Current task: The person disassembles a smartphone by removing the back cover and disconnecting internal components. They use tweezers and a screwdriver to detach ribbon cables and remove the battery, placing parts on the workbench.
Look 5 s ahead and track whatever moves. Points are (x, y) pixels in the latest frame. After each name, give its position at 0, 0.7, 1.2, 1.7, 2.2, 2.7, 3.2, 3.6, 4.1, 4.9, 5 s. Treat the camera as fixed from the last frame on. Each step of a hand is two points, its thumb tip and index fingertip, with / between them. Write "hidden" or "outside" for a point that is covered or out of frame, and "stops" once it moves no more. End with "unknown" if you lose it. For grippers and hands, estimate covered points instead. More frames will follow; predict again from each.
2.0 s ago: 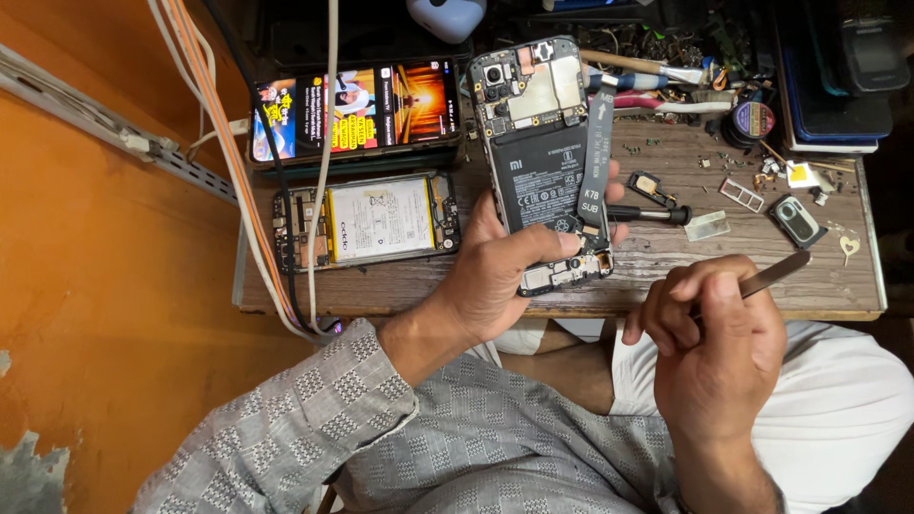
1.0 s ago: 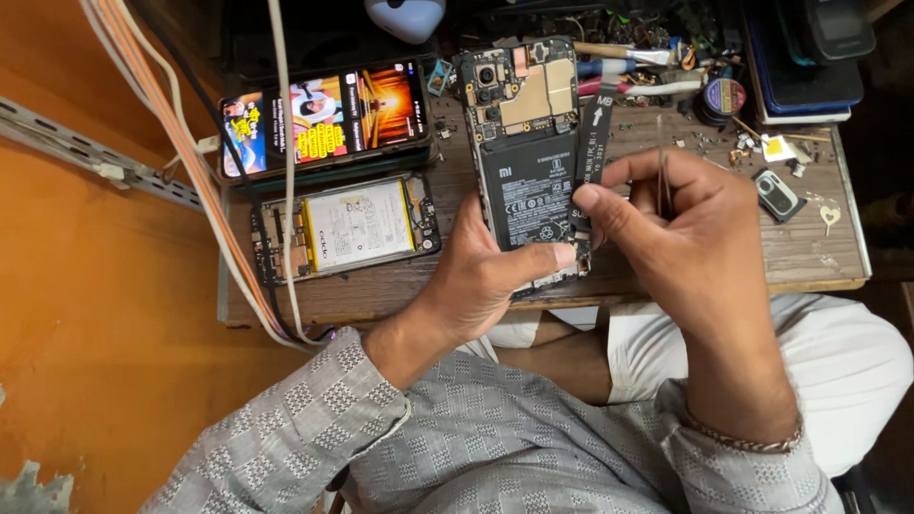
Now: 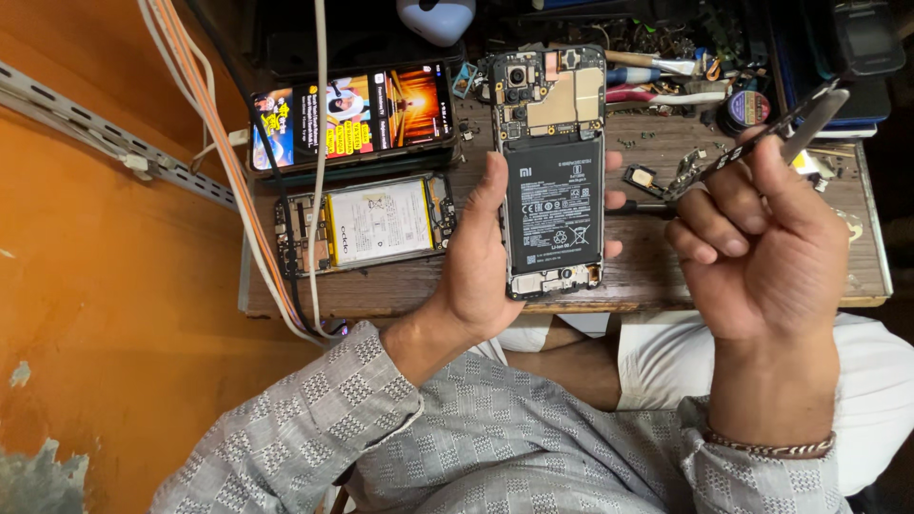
black ribbon cable with small circuit board: (753, 141) (745, 144) (733, 139) (714, 135) (630, 196) (633, 213) stops
metal tweezers: (801, 138) (783, 144) (766, 147) (749, 144) (721, 149) (732, 200) (718, 224) (710, 220) (709, 222) (705, 228) (702, 232)
right hand: (781, 137)/(763, 184) (767, 145)/(743, 161) (749, 147)/(727, 151) (735, 148)/(707, 139) (700, 164)/(676, 146) (671, 208)/(685, 182) (667, 213)/(677, 199) (659, 220)/(675, 198) (660, 222)/(674, 209) (657, 228)/(672, 206) (654, 228)/(669, 206)

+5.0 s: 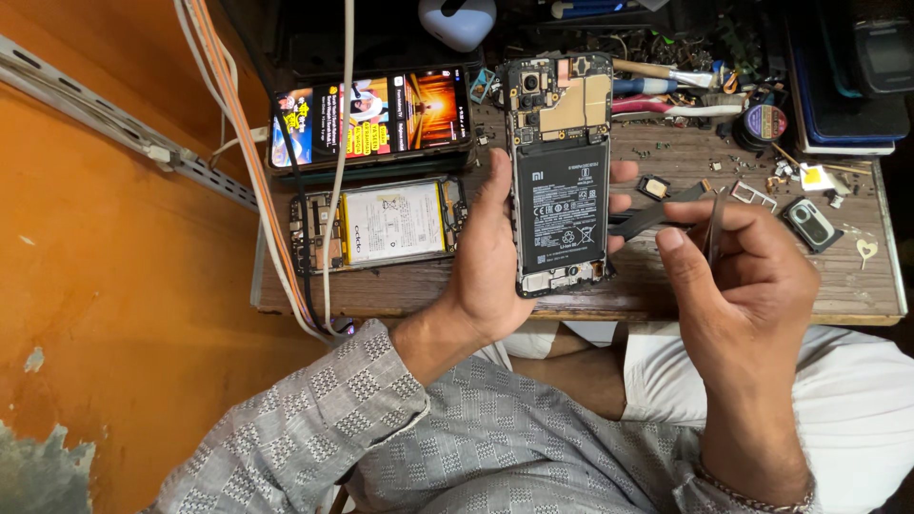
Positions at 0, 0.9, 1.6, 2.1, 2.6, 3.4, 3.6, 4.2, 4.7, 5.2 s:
metal tweezers: (714, 237) (731, 218) (688, 268) (708, 259) stops
right hand: (666, 233)/(681, 211) (735, 227)/(738, 209) (682, 279)/(663, 261) (686, 268)/(680, 242) (604, 285)/(627, 284) (624, 272)/(616, 280) (623, 271)/(614, 282) (629, 270)/(616, 283) (633, 270)/(621, 271) (643, 248)/(664, 194)

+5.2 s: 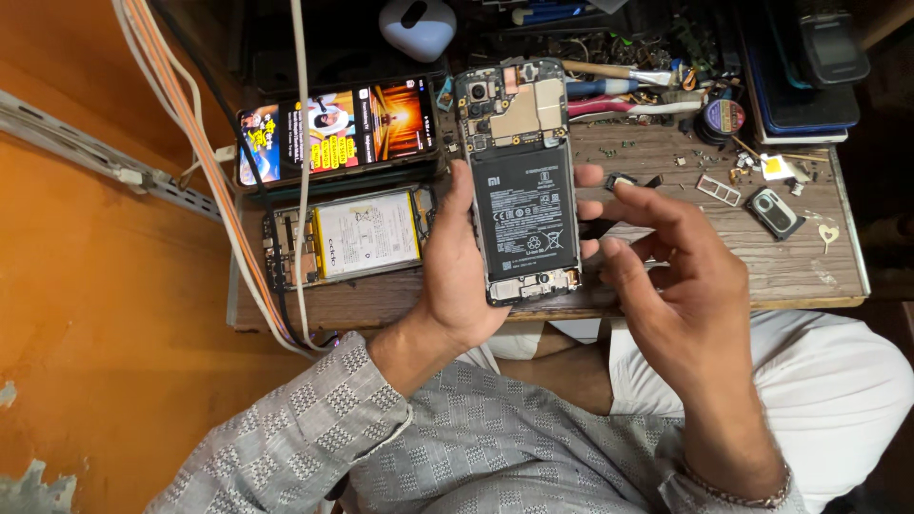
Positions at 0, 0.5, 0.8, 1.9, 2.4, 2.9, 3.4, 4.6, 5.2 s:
black ribbon cable with small circuit board: (603, 224) (603, 224) (616, 232) (650, 217) (643, 233) (641, 225) (583, 211) stops
left hand: (449, 162)/(561, 151) (440, 159)/(556, 148) (449, 161)/(549, 143) (555, 234)/(569, 167) (568, 230)/(577, 169) (573, 233)/(576, 175) (571, 234)/(579, 186) stops
right hand: (610, 247)/(625, 192) (583, 276)/(598, 187) (611, 256)/(617, 173) (647, 212)/(661, 227) (611, 247)/(626, 244) (606, 243)/(612, 236) (590, 239)/(606, 230) (593, 229)/(609, 230) (604, 226)/(607, 228)

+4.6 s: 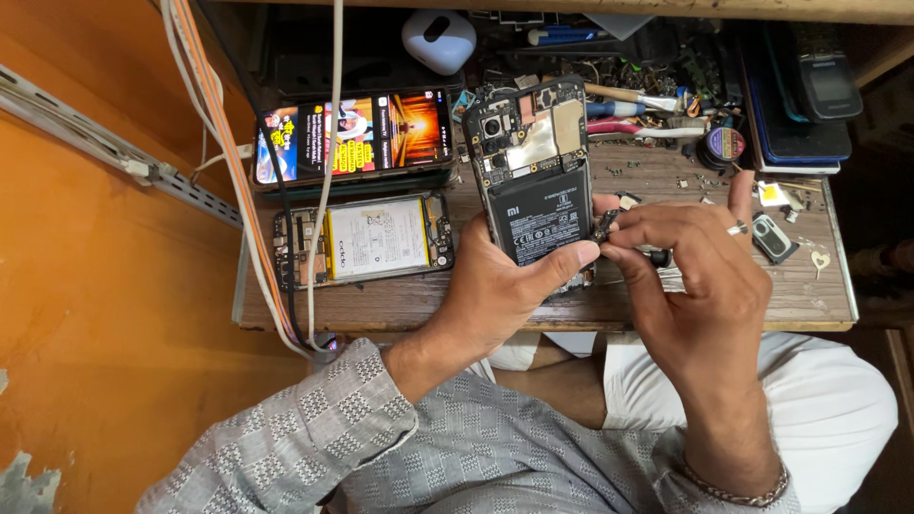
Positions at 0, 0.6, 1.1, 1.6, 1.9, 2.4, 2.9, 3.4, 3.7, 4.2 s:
opened Mi smartphone with black battery: (531, 191) (534, 189) (527, 188) (534, 194) (550, 210) (560, 218) (525, 188) (513, 182) (514, 184) (504, 184)
black ribbon cable with small circuit board: (607, 227) (607, 226) (609, 224) (611, 225) (610, 234) (610, 239) (605, 218) (682, 208) (684, 198) hidden
left hand: (588, 247)/(596, 202) (590, 247)/(597, 202) (587, 239)/(591, 194) (593, 248)/(598, 204) (592, 260)/(596, 214) (593, 255)/(603, 210) (587, 236)/(589, 194) (557, 210)/(570, 173) (523, 193)/(562, 169) (476, 189)/(552, 171)
right hand: (609, 242)/(626, 244) (619, 240)/(625, 242) (627, 233)/(647, 231) (612, 240)/(629, 232) (610, 243)/(626, 238) (614, 244)/(630, 225) (638, 226)/(646, 207) (696, 206)/(695, 194) (686, 201)/(690, 174) (599, 211)/(590, 189)

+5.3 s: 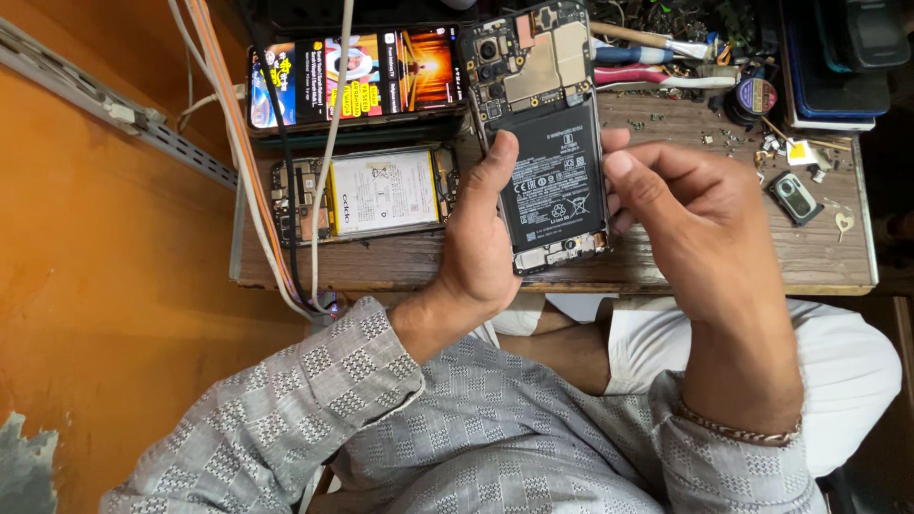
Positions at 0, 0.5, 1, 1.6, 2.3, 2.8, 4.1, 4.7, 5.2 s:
opened Mi smartphone with black battery: (538, 140) (536, 142) (531, 145) (530, 141) (530, 133) (534, 130) (481, 131) (492, 135) (485, 140)
left hand: (497, 131)/(593, 143) (493, 127)/(587, 134) (490, 127)/(583, 131) (485, 125)/(574, 126) (485, 119)/(572, 117) (485, 119)/(568, 105) (440, 144)/(513, 115) (453, 145)/(526, 130) (446, 152)/(523, 128)
right hand: (617, 169)/(600, 166) (617, 211)/(603, 190) (627, 238)/(619, 219) (614, 264)/(620, 229) (772, 216)/(778, 194) (612, 329)/(624, 324) (639, 282)/(644, 268) stops

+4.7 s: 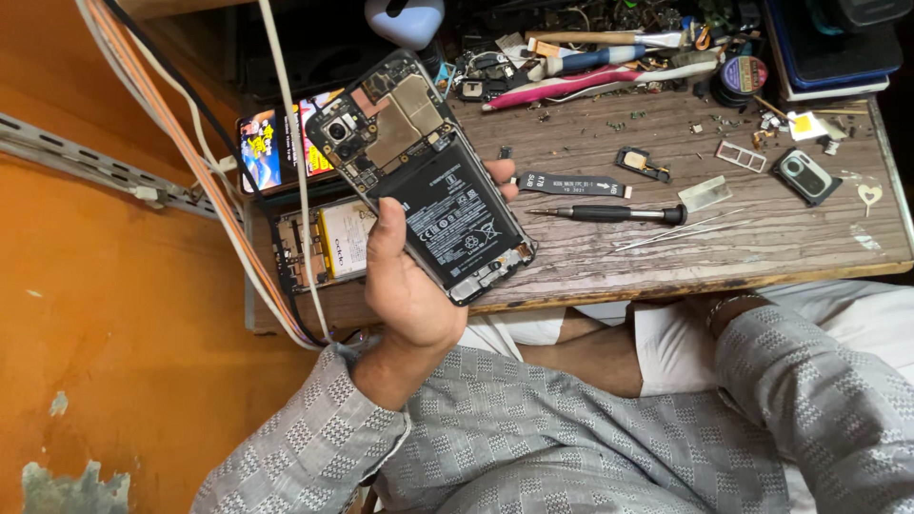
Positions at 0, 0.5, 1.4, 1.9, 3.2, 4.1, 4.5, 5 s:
opened Mi smartphone with black battery: (423, 177) (420, 182) (437, 172) (450, 193) (501, 189) (476, 189) (473, 188) (469, 194)
metal tweezers: (678, 233) (678, 233) (678, 233) (678, 233) (678, 233) (664, 240) (739, 284) (740, 281)
left hand: (380, 198)/(464, 162) (377, 204)/(462, 160) (398, 195)/(483, 155) (403, 202)/(498, 164) (445, 189)/(544, 183) (420, 190)/(521, 175) (420, 188)/(520, 176) (413, 192)/(512, 167)
right hand: (664, 281)/(670, 259) (665, 282)/(670, 256) (642, 292)/(646, 262) (587, 400)/(568, 355) (605, 278)/(603, 275) (664, 264)/(642, 239) (688, 244)/(699, 250) (648, 304)/(655, 277)

